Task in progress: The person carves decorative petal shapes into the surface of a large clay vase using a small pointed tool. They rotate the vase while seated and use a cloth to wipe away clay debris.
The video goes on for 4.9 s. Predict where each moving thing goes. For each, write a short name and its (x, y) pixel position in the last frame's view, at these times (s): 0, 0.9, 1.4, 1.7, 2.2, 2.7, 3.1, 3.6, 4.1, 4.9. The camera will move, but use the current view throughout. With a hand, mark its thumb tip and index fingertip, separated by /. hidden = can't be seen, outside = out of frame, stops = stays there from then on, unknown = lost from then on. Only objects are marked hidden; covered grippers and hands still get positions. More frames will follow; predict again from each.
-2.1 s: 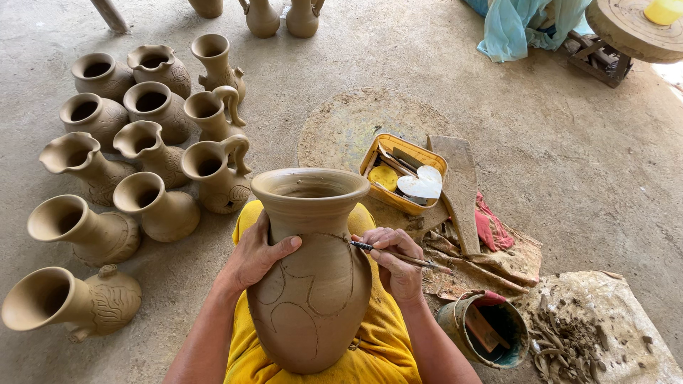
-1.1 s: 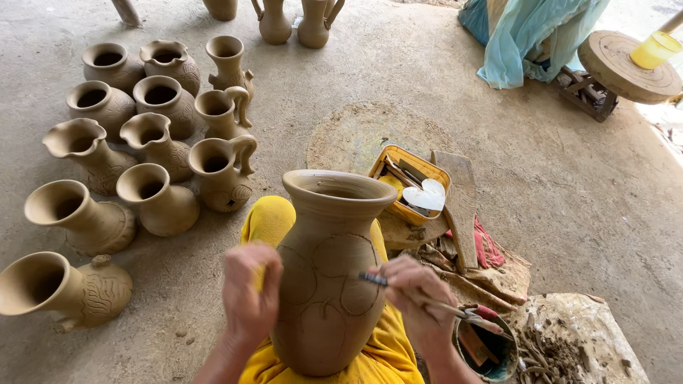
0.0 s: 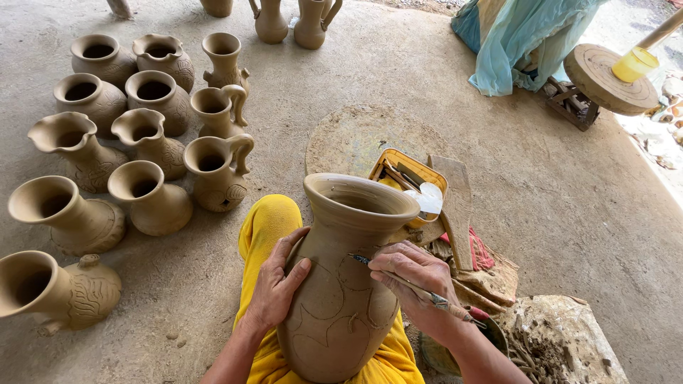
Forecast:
large clay vase with carved heart shapes: (344, 279) (342, 280) (343, 279) (342, 280) (344, 277) (319, 280) (324, 275) stops
thin pointed carving tool: (414, 288) (422, 284) (421, 276) (431, 279) (463, 332) (400, 264) (425, 262) (395, 313) (383, 310) (369, 316)
left hand: (311, 260)/(306, 228) (307, 259)/(304, 229) (306, 257)/(303, 229) (303, 259)/(302, 230) (334, 302)/(329, 297) (274, 314)/(246, 264) (267, 258)/(271, 225) (305, 266)/(287, 228) stops
right hand: (374, 278)/(374, 266) (385, 271)/(388, 261) (392, 269)/(398, 259) (397, 268)/(400, 260) (426, 326)/(421, 321) (390, 243)/(376, 235) (415, 247)/(404, 225) (371, 279)/(376, 281) (361, 272)/(367, 275) (353, 284)/(355, 285)

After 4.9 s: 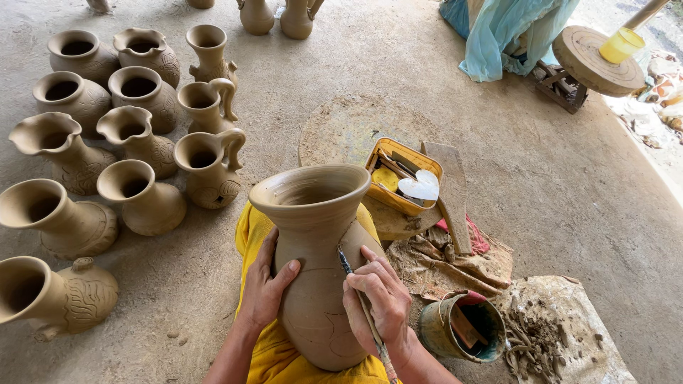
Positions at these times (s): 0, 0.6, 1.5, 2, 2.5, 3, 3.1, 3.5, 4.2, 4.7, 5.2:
large clay vase with carved heart shapes: (320, 267) (321, 266) (321, 266) (321, 267) (321, 267) (322, 267) (321, 266) (320, 265) (320, 268) (327, 261) (320, 252)
thin pointed carving tool: (366, 309) (370, 312) (380, 313) (382, 315) (399, 302) (417, 284) (416, 277) (413, 264) (424, 247) (445, 274) (488, 305)
left hand: (299, 263)/(277, 225) (299, 262)/(279, 225) (298, 261)/(279, 224) (297, 260)/(278, 224) (297, 260)/(279, 224) (292, 260)/(276, 223) (293, 260)/(277, 224) (291, 260)/(275, 225) (290, 263)/(274, 228) (290, 284)/(283, 275) (380, 358)/(375, 308)
right hand: (348, 278)/(351, 279) (348, 284)/(352, 287) (355, 284)/(364, 278) (360, 287)/(366, 290) (370, 287)/(382, 286) (380, 279)/(391, 275) (380, 278)/(391, 272) (388, 275)/(396, 266) (401, 261)/(405, 255) (415, 271)/(424, 271) (458, 292)/(463, 282)

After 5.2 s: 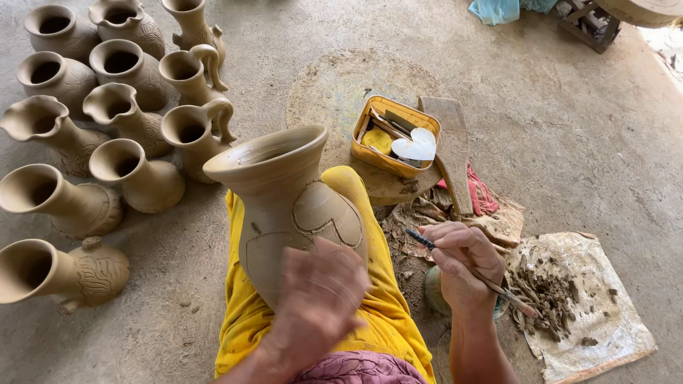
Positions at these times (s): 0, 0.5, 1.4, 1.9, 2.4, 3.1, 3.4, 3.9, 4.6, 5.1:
thin pointed carving tool: (470, 270) (398, 285) (355, 325) (345, 332) (349, 331) (346, 317) (348, 320) (357, 325) hidden hidden
left hand: (360, 326)/(352, 277) (262, 232)/(228, 197) (281, 235)/(241, 204) (279, 235)/(238, 205) (281, 226)/(240, 198) (291, 181)/(252, 171) (290, 179)/(252, 170) (292, 177)/(253, 171) (284, 183)/(249, 169) (285, 192)/(246, 173)
right hand: (438, 257)/(443, 247) (356, 282)/(355, 274) (337, 292)/(341, 294) (331, 299)/(335, 305) (332, 298)/(334, 302) (328, 282)/(329, 288) (329, 284)/(330, 290) (335, 289)/(339, 301) (412, 313)/(422, 316) (484, 248)/(493, 240)

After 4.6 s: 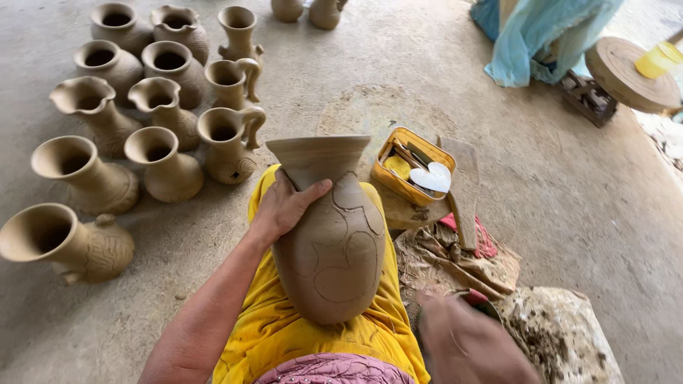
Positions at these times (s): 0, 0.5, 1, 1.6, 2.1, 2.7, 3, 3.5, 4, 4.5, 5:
large clay vase with carved heart shapes: (326, 228) (325, 233) (325, 230) (326, 221) (325, 212) stops
thin pointed carving tool: hidden hidden (444, 234) (397, 234) (439, 250) (397, 231) (394, 220) (400, 213) (405, 221) (407, 237) (405, 252)
left hand: (328, 183)/(291, 168) (327, 191)/(288, 171) (258, 235)/(273, 208) (274, 214)/(274, 189) (327, 179)/(284, 154) (326, 178)/(287, 155) (325, 177)/(286, 154) (327, 179)/(285, 155) (326, 178)/(289, 156) (325, 178)/(290, 154) (323, 174)/(291, 152)
right hand: (433, 314)/(442, 318) (500, 270)/(509, 264) (440, 219)/(430, 209) (389, 207)/(382, 195) (410, 222)/(403, 213) (361, 238)/(364, 229) (361, 232)/(363, 222) (366, 229)/(369, 219) (373, 232)/(374, 221) (375, 240)/(382, 233) (375, 247)/(381, 241)

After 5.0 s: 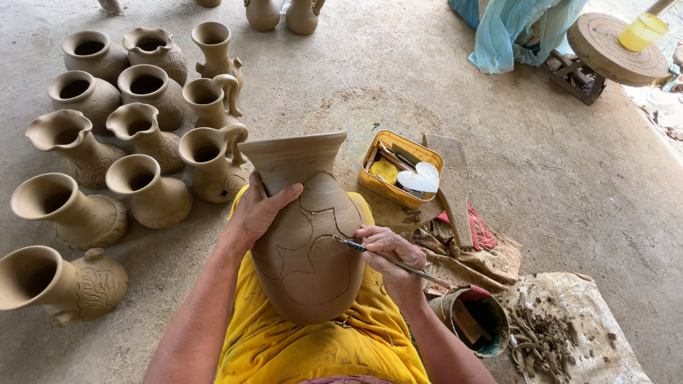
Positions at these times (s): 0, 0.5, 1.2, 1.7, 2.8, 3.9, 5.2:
large clay vase with carved heart shapes: (305, 227) (304, 226) (304, 225) (304, 222) (303, 222) (290, 233) (286, 220)
thin pointed carving tool: (393, 261) (392, 274) (388, 299) (382, 316) (383, 339) (387, 256) (393, 253)
left hand: (301, 189)/(269, 168) (300, 186)/(271, 167) (301, 186)/(272, 165) (299, 185)/(270, 164) (300, 184)/(273, 164) (251, 216)/(254, 192) (245, 221)/(232, 203)
right hand: (363, 259)/(367, 253) (363, 261)/(368, 260) (362, 275)/(367, 279) (360, 290)/(366, 295) (362, 309)/(369, 315) (367, 222)/(356, 216) (397, 237)/(387, 223)

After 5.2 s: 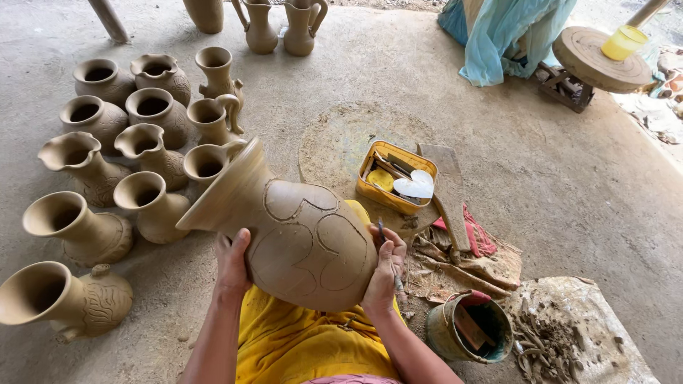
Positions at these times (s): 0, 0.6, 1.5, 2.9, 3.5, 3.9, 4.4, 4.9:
large clay vase with carved heart shapes: (286, 233) (272, 221) (274, 223) (271, 221) stops
thin pointed carving tool: (391, 261) (387, 230) (367, 286) (351, 296) (347, 297) (348, 298) (349, 297) (354, 293)
left hand: (246, 235)/(234, 219) (235, 252)/(222, 229) (242, 245)/(228, 225) (242, 243)/(223, 226) (240, 239)/(222, 224) (239, 237)/(219, 222) stops
right hand: (394, 245)/(384, 231) (382, 204)/(374, 191) (350, 261)/(354, 263) (341, 267)/(342, 271) (337, 271)/(340, 274) (335, 271)/(337, 276) (333, 274)/(337, 275) (336, 268)/(343, 270)

